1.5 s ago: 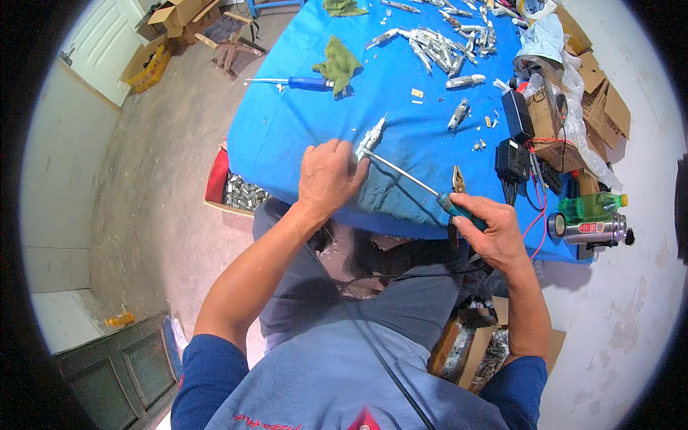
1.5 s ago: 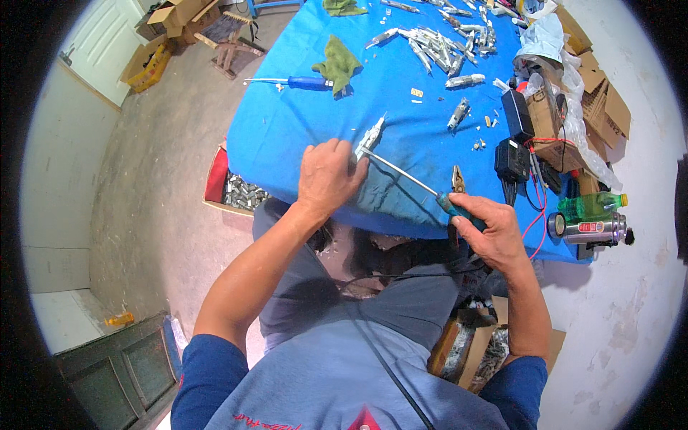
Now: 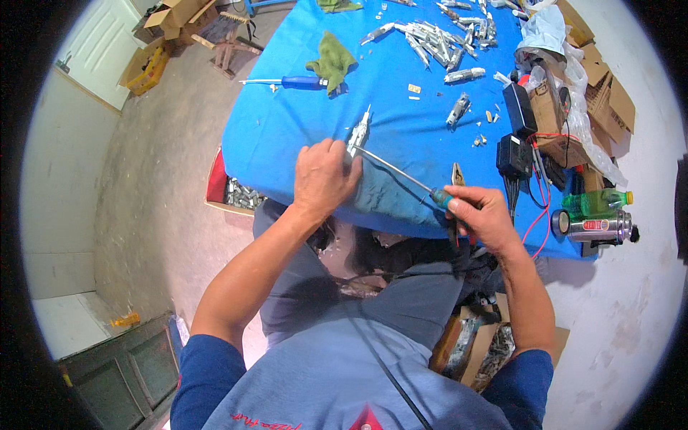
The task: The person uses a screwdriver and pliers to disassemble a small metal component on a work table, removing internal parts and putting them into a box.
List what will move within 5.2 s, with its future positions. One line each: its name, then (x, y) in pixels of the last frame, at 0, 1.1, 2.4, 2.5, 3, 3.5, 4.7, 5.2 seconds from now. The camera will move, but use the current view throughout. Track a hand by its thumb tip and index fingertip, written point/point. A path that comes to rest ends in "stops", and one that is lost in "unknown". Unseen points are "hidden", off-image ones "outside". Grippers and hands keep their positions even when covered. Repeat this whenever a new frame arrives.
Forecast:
teal-handled screwdriver: (424, 187) (382, 130) (359, 118) (384, 103) (442, 220) (432, 226) stops
small silver metal component: (356, 141) (370, 157) (384, 163) (387, 158) (384, 159) stops
left hand: (359, 158)/(340, 161) (372, 183)/(353, 181) (373, 169)/(363, 160) stops
right hand: (451, 204)/(444, 192) (372, 171)/(380, 166) (381, 155)/(376, 143) (394, 133)/(396, 126) (459, 261)/(462, 235) (449, 267)/(454, 241) (444, 262)/(447, 239) (445, 255)/(445, 231)

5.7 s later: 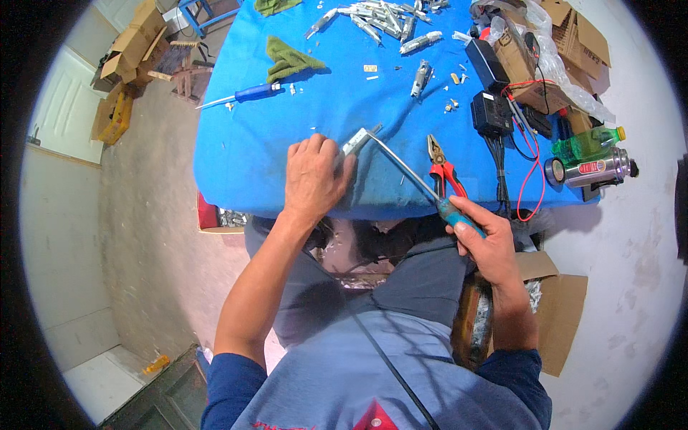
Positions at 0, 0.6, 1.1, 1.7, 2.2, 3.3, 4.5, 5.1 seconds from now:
teal-handled screwdriver: (430, 191) (419, 206) (416, 207) (415, 206) (415, 205) (416, 198) (418, 140) (330, 92)
left hand: (348, 159)/(334, 156) (347, 158)/(333, 155) (348, 159)/(333, 156) (347, 158)/(332, 156) (346, 158)/(332, 155) (346, 156)/(333, 155) (345, 162)/(327, 161) (347, 179)/(330, 164)
right hand: (456, 226)/(451, 199) (443, 240)/(439, 214) (440, 242)/(435, 217) (439, 242)/(435, 215) (438, 241)/(435, 215) (442, 231)/(437, 204) (414, 180)/(410, 166) (340, 130)/(340, 113)

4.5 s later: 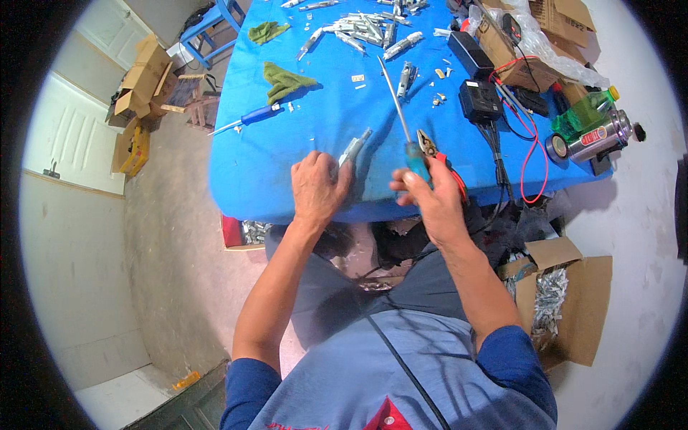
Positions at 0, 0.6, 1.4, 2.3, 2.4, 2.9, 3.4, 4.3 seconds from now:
teal-handled screwdriver: (407, 134) (325, 104) (307, 121) (334, 107) (335, 110) (342, 109) (432, 187) (409, 196)
left hand: (347, 165)/(331, 167) (349, 180)/(333, 168) (280, 135)/(273, 138) (312, 137)/(306, 142) (325, 144)/(313, 146) (333, 166)/(323, 157) stops
right hand: (407, 172)/(405, 161) (338, 137)/(338, 121) (336, 144)/(332, 128) (359, 134)/(358, 110) (360, 136)/(359, 112) (364, 140)/(365, 113) (463, 220)/(459, 196) (435, 221)/(429, 199)

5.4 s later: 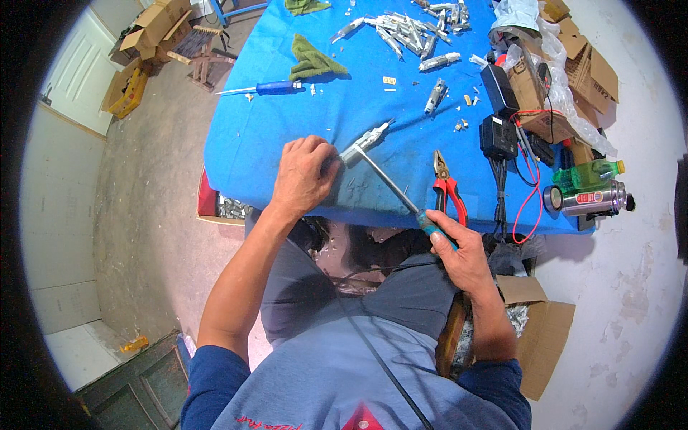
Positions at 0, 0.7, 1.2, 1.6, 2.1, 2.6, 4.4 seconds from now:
teal-handled screwdriver: (412, 205) (411, 201) (405, 209) (405, 202) (403, 210) (394, 218) (359, 123)
small silver metal component: (360, 145) (355, 146) (354, 147) (355, 145) (353, 149) (352, 148) (362, 164)
left hand: (334, 164)/(333, 154) (328, 159)/(329, 153) (329, 154)/(328, 151) (329, 156)/(328, 154) (326, 157)/(325, 154) (329, 155)/(327, 150) (341, 181)/(337, 168)
right hand: (432, 236)/(431, 214) (431, 228)/(428, 206) (419, 239)/(422, 215) (422, 233)/(422, 208) (424, 230)/(416, 216) (405, 244)/(405, 224) (374, 147)/(373, 151)

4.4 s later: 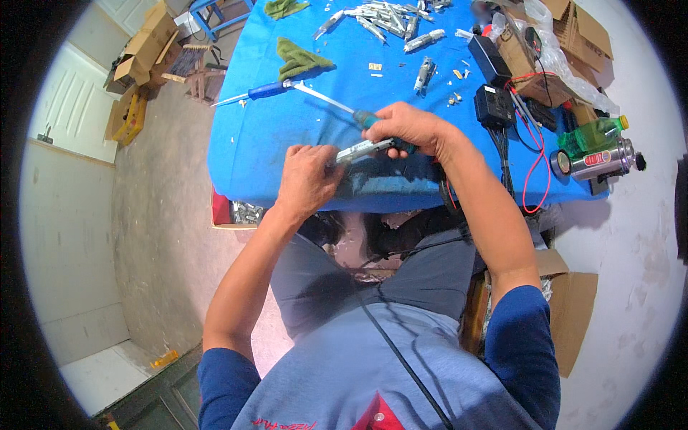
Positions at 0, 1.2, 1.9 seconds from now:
teal-handled screwdriver: (350, 111) (408, 212) (404, 208)
left hand: (341, 170)/(336, 158) (349, 158)/(334, 156) (346, 159)/(332, 159)
right hand: (368, 132)/(368, 137) (433, 242)/(424, 219) (429, 238)/(420, 216)

